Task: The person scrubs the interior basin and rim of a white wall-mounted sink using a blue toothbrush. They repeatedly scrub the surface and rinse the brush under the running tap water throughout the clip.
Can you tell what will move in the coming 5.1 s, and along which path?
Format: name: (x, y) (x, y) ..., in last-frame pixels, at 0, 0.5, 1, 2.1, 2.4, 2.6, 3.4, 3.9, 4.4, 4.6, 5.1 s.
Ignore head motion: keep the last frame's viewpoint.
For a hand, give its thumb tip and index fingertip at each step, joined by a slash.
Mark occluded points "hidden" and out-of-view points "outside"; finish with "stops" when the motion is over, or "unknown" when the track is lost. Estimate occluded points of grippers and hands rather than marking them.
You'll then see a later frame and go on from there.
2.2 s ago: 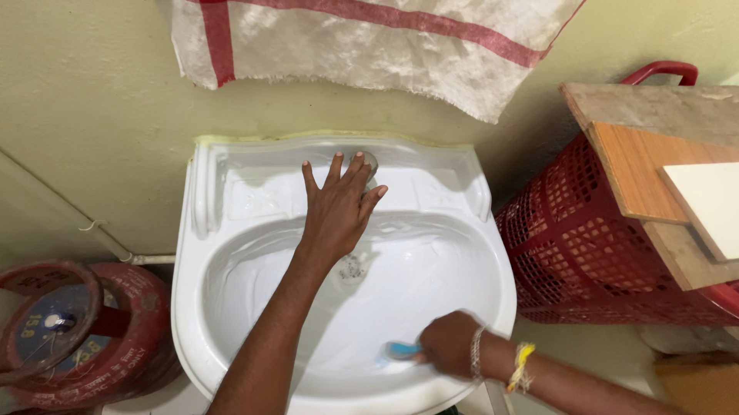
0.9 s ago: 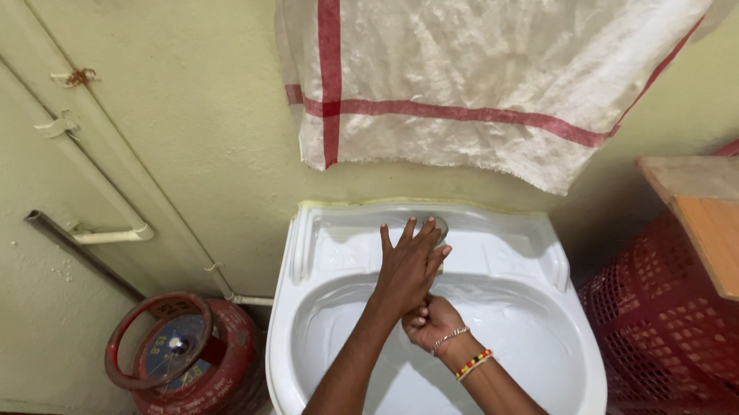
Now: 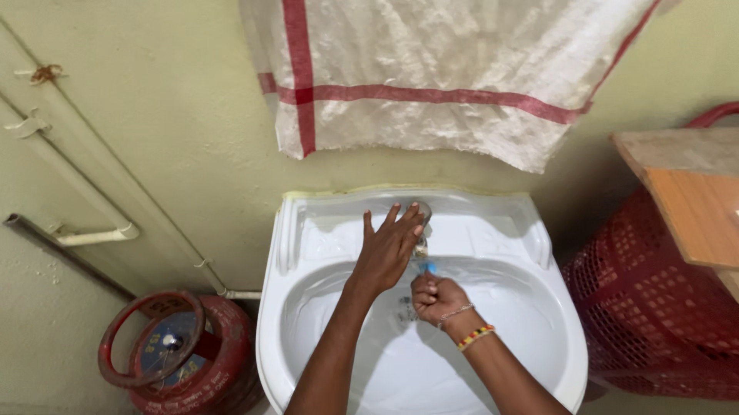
blue toothbrush: (427, 271) (449, 268) (496, 281) (469, 276) (406, 273) (421, 276) (478, 288) (336, 287) (457, 271) (405, 276) (461, 276)
right hand: (425, 274)/(430, 282) (448, 270)/(455, 279) (497, 283)/(506, 288) (460, 286)/(471, 285) (392, 290)/(399, 292) (385, 293)/(390, 292) (465, 289)/(471, 298) (341, 294)/(343, 303) (440, 274)/(447, 282) (395, 283)/(403, 289) (466, 287)/(468, 300)

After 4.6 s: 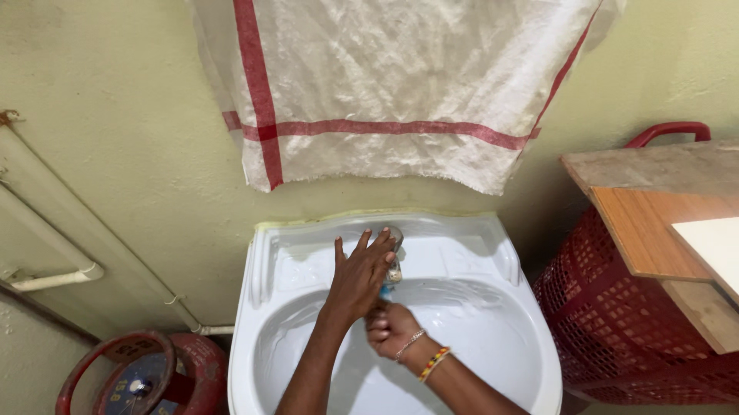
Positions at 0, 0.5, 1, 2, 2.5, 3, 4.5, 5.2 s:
blue toothbrush: (385, 295) (439, 293) (412, 251) (437, 262) (446, 245) (492, 242) (483, 256) (474, 289)
right hand: (375, 303)/(383, 308) (444, 304)/(446, 316) (419, 260)/(425, 266) (446, 281)/(449, 284) (459, 255)/(459, 246) (506, 253)/(511, 261) (487, 268)/(496, 280) (481, 308)/(484, 299)

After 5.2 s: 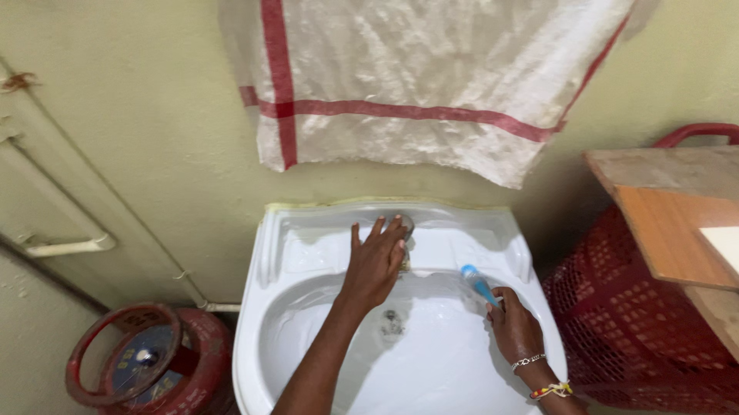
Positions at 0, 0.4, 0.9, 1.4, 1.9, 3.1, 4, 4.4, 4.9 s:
blue toothbrush: (483, 288) (467, 287) (447, 286) (465, 285) (395, 288) (461, 329) (433, 357) (319, 327) (451, 335)
right hand: (489, 307)/(492, 298) (397, 304)/(392, 297) (467, 296)/(463, 288) (484, 294)/(476, 291) (407, 293)/(406, 291) (478, 334)/(485, 339) (447, 363)/(452, 363) (348, 337)/(351, 333) (465, 345)/(477, 351)

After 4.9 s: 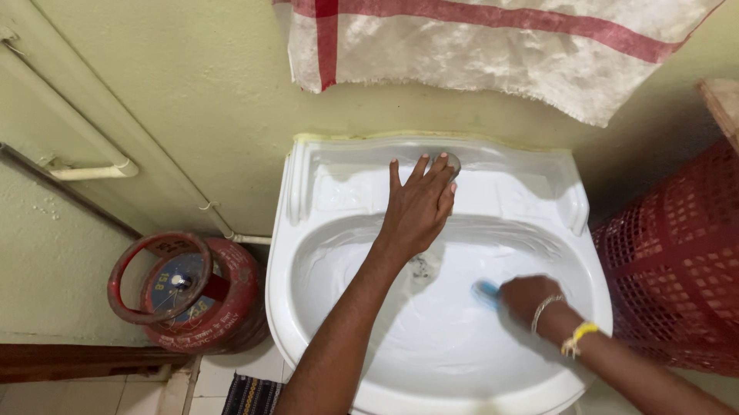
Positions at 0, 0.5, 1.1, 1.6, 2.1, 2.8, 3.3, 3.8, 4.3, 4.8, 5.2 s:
blue toothbrush: (491, 292) (456, 303) (412, 317) (415, 335) (374, 320) (427, 354) (423, 337) (454, 277) (449, 234) (449, 230) (448, 226)
right hand: (505, 303)/(517, 310) (397, 277)/(400, 279) (426, 326)/(436, 322) (431, 344)/(446, 341) (390, 326)/(397, 328) (442, 371)/(458, 370) (448, 348)/(449, 349) (477, 286)/(478, 288) (454, 239)/(454, 249) (438, 244)/(446, 241) (446, 233)/(453, 237)

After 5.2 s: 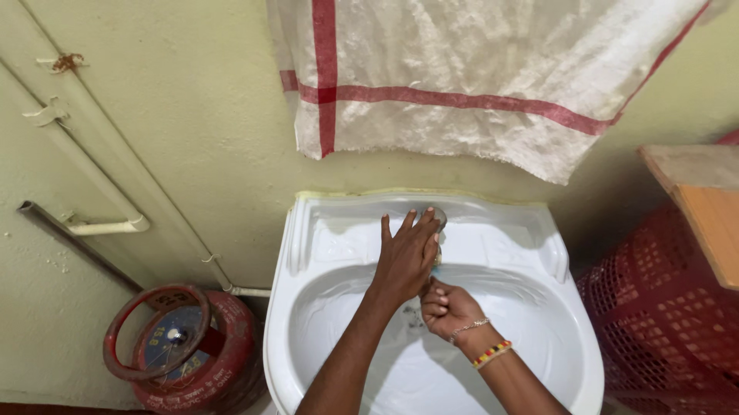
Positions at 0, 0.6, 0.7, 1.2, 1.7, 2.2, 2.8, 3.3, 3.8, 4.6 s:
blue toothbrush: (434, 274) (434, 279) (435, 280) (446, 283) (459, 276) (495, 282) (504, 291) (520, 297) (481, 290) (426, 280)
right hand: (432, 281)/(438, 285) (435, 285)/(439, 289) (437, 286)/(441, 290) (445, 283)/(456, 293) (456, 283)/(466, 293) (493, 284)/(503, 295) (505, 303)/(513, 301) (520, 300)/(526, 303) (390, 298)/(395, 300) (429, 289)/(439, 294)

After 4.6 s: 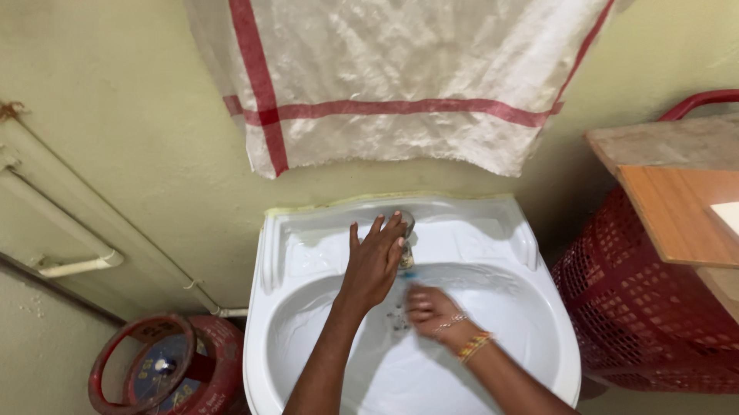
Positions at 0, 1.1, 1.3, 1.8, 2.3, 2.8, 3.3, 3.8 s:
blue toothbrush: (409, 278) (424, 272) (426, 275) (431, 282) (391, 284) (399, 285) (387, 287) (348, 297)
left hand: (400, 240)/(404, 226) (399, 241)/(407, 227) (394, 238)/(405, 225) (400, 239)/(407, 226) (399, 239)/(401, 215) (395, 285)/(396, 313) (386, 289)/(397, 299) (344, 298)/(356, 302)
right hand: (413, 286)/(422, 289) (412, 279)/(420, 283) (350, 303)/(353, 308) (423, 289)/(432, 294) (398, 291)/(402, 299) (398, 287)/(395, 305) (415, 272)/(415, 293) (437, 272)/(426, 236)

